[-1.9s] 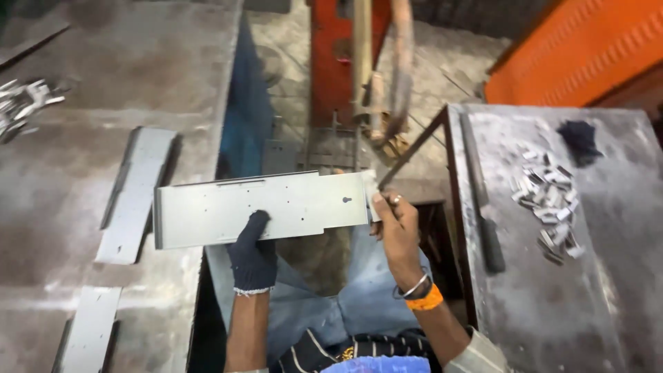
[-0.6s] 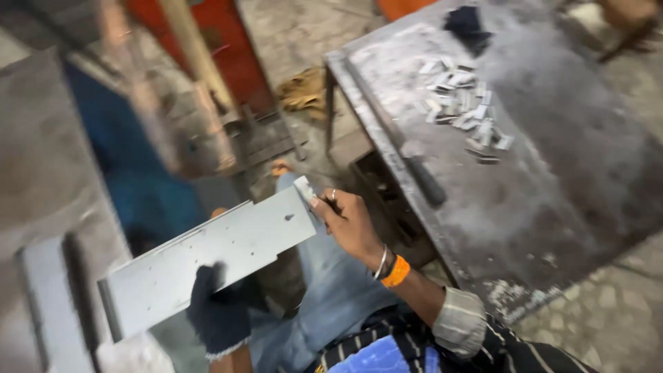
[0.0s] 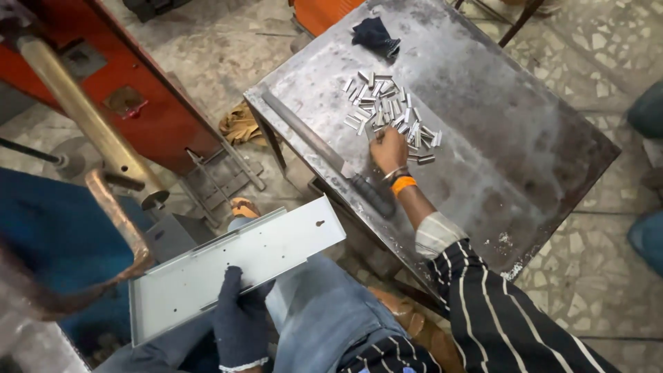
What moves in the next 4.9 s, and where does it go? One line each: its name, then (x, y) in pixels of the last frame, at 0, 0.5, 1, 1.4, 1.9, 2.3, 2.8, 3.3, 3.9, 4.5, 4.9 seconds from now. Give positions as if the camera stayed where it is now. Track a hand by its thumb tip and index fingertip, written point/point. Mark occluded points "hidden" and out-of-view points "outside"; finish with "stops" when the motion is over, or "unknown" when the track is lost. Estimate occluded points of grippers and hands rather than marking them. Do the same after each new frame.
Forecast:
grey sheet-metal plate with keyhole: (238, 267) (260, 264) (246, 278) (231, 288) (167, 338) outside outside outside outside outside outside
short flat dark metal strip: (330, 177) (374, 143) (370, 154) (366, 164) (300, 227) (280, 247) (258, 268) (191, 306) (157, 309) stops
small silver metal clip: hidden hidden (377, 165) (364, 171) (285, 224) (263, 235) (239, 254) (168, 289) (138, 295) (133, 285) (127, 286)
left hand: (231, 276)/(237, 263) (274, 290)/(260, 268) (240, 283)/(247, 268) (242, 293)/(232, 278) (227, 338)/(219, 318) (213, 348)/(202, 328) (204, 364)/(184, 353) outside/(141, 368) outside outside outside/(81, 367)
right hand: (374, 138)/(378, 137) (370, 149)/(379, 144) (384, 163)/(392, 162) (366, 168)/(374, 165) (292, 229)/(305, 212) (269, 247)/(274, 232) (246, 266)/(251, 255) (173, 303)/(173, 285) (137, 312)/(170, 315) (139, 312)/(178, 312) (135, 312)/(165, 309)

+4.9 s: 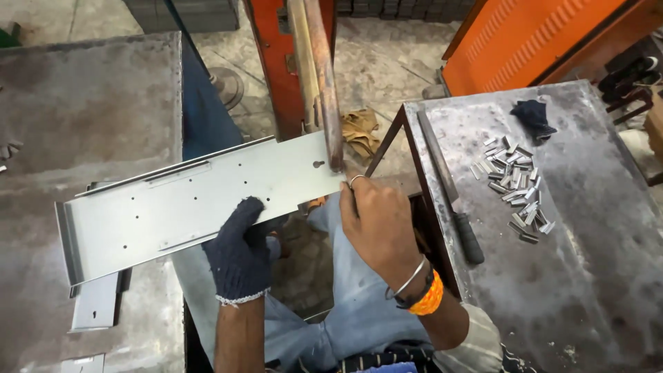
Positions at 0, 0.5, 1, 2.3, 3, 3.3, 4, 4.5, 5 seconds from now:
grey sheet-metal plate with keyhole: (205, 207) (191, 214) outside outside stops
grey sheet-metal plate with keyhole: (97, 298) (97, 298) (97, 298) (97, 298) (50, 273) (49, 261) (89, 299) (29, 294) (148, 269)
short flat dark metal strip: (351, 195) (344, 196) hidden (164, 328) (204, 281) (207, 263) (212, 197) (226, 196) (252, 216)
small silver metal clip: (338, 168) (329, 164) (213, 262) hidden hidden hidden hidden hidden hidden
left hand: (264, 231)/(255, 207) (252, 234)/(246, 214) (183, 346)/(170, 335) (160, 359)/(163, 353) (139, 239)/(153, 241) (136, 247)/(141, 242) (183, 246)/(194, 229) (204, 249)/(208, 226) (228, 278)/(221, 259)
right hand: (341, 186)/(352, 197) (333, 188)/(349, 204) (224, 275)/(239, 274) (178, 337)/(187, 333) (213, 288)/(221, 293) (212, 271)/(220, 276) (223, 205)/(226, 205) (235, 203)/(233, 207) (253, 214)/(250, 219)

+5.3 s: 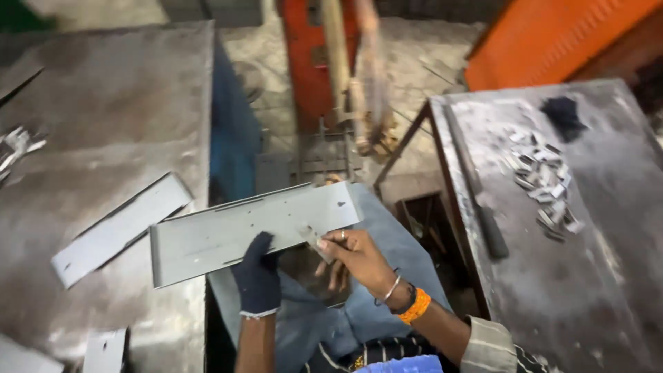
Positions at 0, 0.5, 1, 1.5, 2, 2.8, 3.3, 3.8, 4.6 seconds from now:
grey sheet-metal plate with keyhole: (255, 231) (384, 196) (422, 194) (409, 199) (413, 195) (409, 204) (412, 195) (377, 194) (483, 129)
short flat dark metal strip: (317, 243) (507, 213) (514, 171) (510, 161) (510, 161) (511, 162) (496, 146) (466, 183) (434, 183)
small silver metal clip: hidden hidden hidden hidden (505, 159) (506, 159) (488, 163) (456, 172) (421, 154)
left hand: (270, 256)/(269, 239) (325, 227)/(325, 221) (346, 224)/(341, 211) (342, 227)/(339, 218) (347, 227)/(348, 221) (344, 230)/(346, 226) (353, 237)/(353, 223) (337, 239)/(340, 230) (326, 228)/(331, 206)
right hand: (327, 240)/(318, 243) (509, 213)/(506, 217) (520, 176)/(524, 175) (508, 163)/(513, 166) (511, 164)/(515, 166) (513, 163)/(515, 165) (494, 154)/(498, 154) (457, 181)/(469, 173) (424, 170)/(431, 149)

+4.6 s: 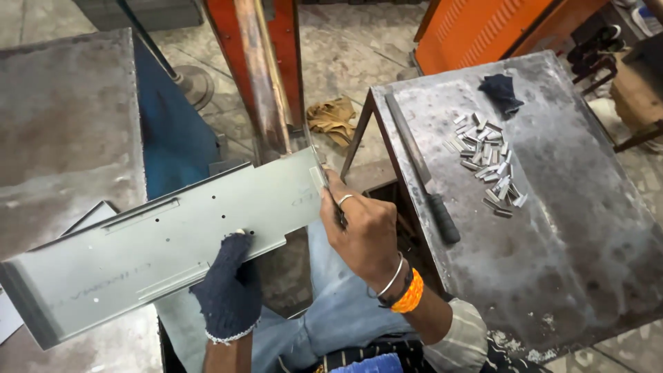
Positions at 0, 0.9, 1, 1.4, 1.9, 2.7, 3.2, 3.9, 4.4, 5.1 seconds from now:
grey sheet-metal plate with keyhole: (168, 245) (138, 250) (138, 251) (137, 227) (140, 217) (98, 272) (76, 307) outside outside outside
grey sheet-metal plate with keyhole: (88, 221) (88, 221) (88, 221) (88, 221) (88, 221) (88, 221) (88, 221) (88, 221) (88, 221) outside
short flat dark metal strip: (336, 207) (304, 196) (307, 200) (307, 184) (307, 191) (261, 231) (230, 241) (156, 323) (147, 310) (174, 268)
small silver metal clip: (317, 178) (290, 181) (292, 181) (289, 159) (290, 166) (249, 192) (220, 203) hidden hidden hidden
left hand: (246, 261)/(245, 239) (226, 255)/(220, 236) (226, 257)/(222, 238) (228, 241)/(217, 220) (224, 236)/(212, 211) (201, 266)/(197, 243) (185, 282)/(176, 260) outside (103, 315)/(119, 309) (138, 247)/(126, 245)
right hand: (323, 194)/(328, 171) (291, 190)/(298, 184) (292, 191)/(298, 183) (295, 179)/(309, 176) (295, 189)/(309, 191) (250, 231)/(250, 199) (214, 238)/(214, 212) (160, 327)/(180, 318) (157, 312)/(174, 303) (183, 269)/(200, 267)

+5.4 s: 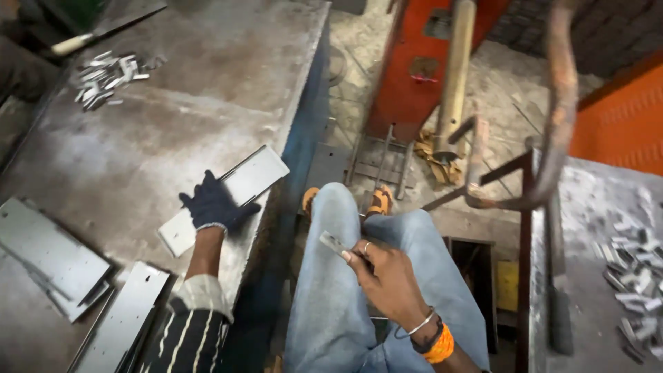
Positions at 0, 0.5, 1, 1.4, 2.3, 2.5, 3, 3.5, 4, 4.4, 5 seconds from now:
grey sheet-metal plate with keyhole: (224, 200) (269, 189) (351, 181) (434, 251) (458, 256) (494, 260) (529, 256) (559, 267) (526, 249) (551, 252) (564, 246)
short flat dark metal strip: (334, 245) (480, 262) (606, 286) (619, 288) (647, 291) (624, 299) (615, 311) (614, 288) (643, 291) (652, 308) (642, 300)
left hand: (260, 208)/(209, 169) (286, 211)/(244, 185) (316, 172)/(319, 165) (400, 224)/(407, 243) (421, 235)/(426, 249) (443, 244)/(446, 248) (473, 248)/(473, 245) (496, 252)/(496, 247) (466, 271)/(483, 256) (487, 275)/(502, 265) (458, 266)/(468, 251)
right hand: (346, 254)/(355, 258) (469, 253)/(471, 255) (595, 281)/(600, 281) (607, 261)/(618, 264) (635, 300)/(642, 305) (623, 306)/(630, 311) (609, 318)/(620, 321) (612, 295)/(621, 296) (637, 299)/(641, 300) (648, 303)/outside (639, 291)/(653, 281)

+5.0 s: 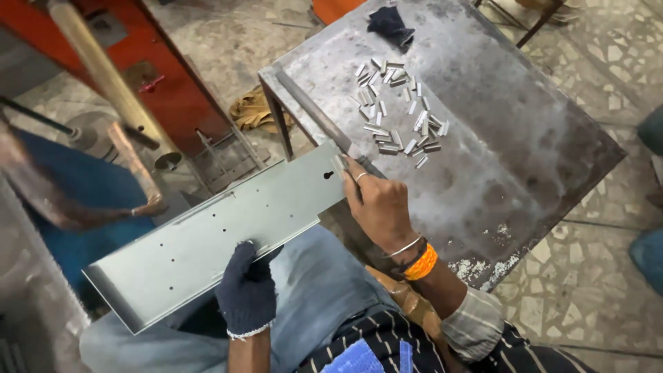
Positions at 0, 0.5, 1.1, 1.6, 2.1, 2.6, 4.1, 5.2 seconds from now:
grey sheet-metal plate with keyhole: (220, 235) (100, 322) outside outside outside outside outside outside
short flat dark metal strip: (353, 181) (284, 222) (194, 252) (185, 257) (188, 264) (182, 247) (148, 282) (177, 267)
small silver metal clip: (340, 166) (261, 206) (169, 243) (163, 249) (166, 255) (151, 233) (158, 255) (188, 243)
left hand: (261, 265)/(253, 250) (205, 332)/(185, 319) outside (113, 343)/(109, 325) (123, 353)/(117, 339) (119, 339)/(87, 327) (137, 355)/(123, 343) (172, 344)/(155, 327)
right hand: (345, 177)/(346, 160) (270, 218)/(264, 191) (180, 255)/(180, 232) (166, 260)/(175, 243) (170, 266)/(203, 271) (165, 250)/(193, 246) (149, 294)/(162, 278) (188, 279)/(199, 269)

